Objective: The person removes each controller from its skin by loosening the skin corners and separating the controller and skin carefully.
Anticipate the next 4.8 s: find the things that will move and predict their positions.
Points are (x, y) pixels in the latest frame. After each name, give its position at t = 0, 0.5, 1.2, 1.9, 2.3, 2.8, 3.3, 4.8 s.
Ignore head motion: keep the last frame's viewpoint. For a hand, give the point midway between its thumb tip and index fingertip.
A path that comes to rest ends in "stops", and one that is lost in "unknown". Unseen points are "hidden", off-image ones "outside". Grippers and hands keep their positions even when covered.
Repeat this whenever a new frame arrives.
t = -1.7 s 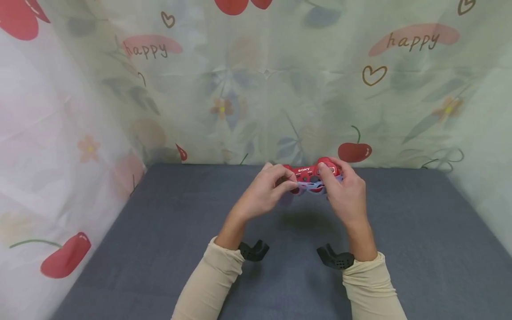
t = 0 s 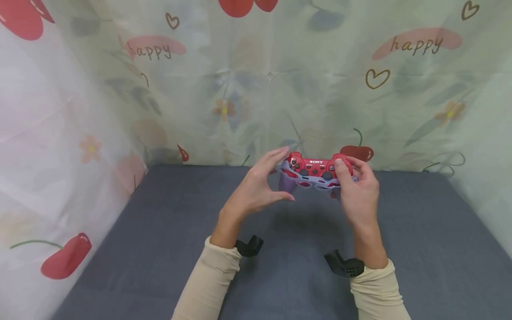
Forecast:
red game controller: (315, 170) (321, 168) (323, 169) (321, 169) (322, 166) (315, 156) (307, 151) (301, 170)
light blue silicone controller skin: (314, 181) (318, 180) (320, 180) (317, 184) (317, 180) (313, 167) (307, 160) (301, 178)
left hand: (291, 174) (293, 174) (295, 182) (290, 189) (292, 178) (286, 165) (277, 163) (272, 183)
right hand: (337, 159) (343, 157) (347, 159) (343, 159) (345, 160) (337, 157) (329, 164) (324, 187)

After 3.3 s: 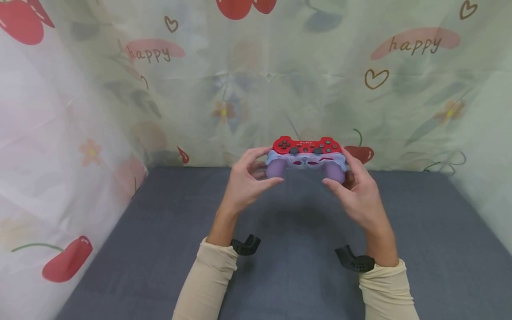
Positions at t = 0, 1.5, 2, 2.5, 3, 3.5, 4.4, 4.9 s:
red game controller: (306, 152) (301, 170) (297, 179) (296, 183) stops
light blue silicone controller skin: (306, 161) (301, 179) (298, 187) (296, 192) (295, 194) (296, 198) stops
left hand: (277, 164) (272, 184) (272, 193) stops
right hand: (329, 164) (324, 188) (317, 196) (314, 200) stops

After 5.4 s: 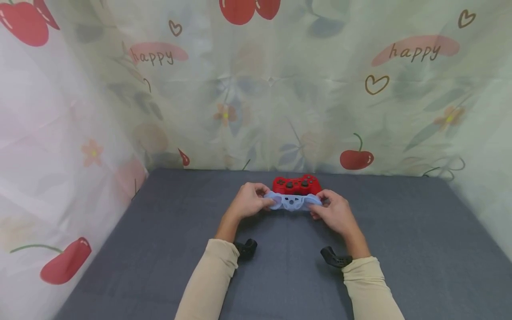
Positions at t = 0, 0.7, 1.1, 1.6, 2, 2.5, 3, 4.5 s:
light blue silicone controller skin: (293, 202) (292, 189) (292, 184) (293, 181) (294, 176) (297, 180) (299, 181) (293, 216)
left hand: (272, 198) (266, 184) (266, 175) (266, 172) (261, 170) (269, 176) (267, 170) (276, 207)
right hand: (310, 203) (313, 190) (309, 188) (310, 183) (314, 179) (317, 178) (314, 176) (310, 206)

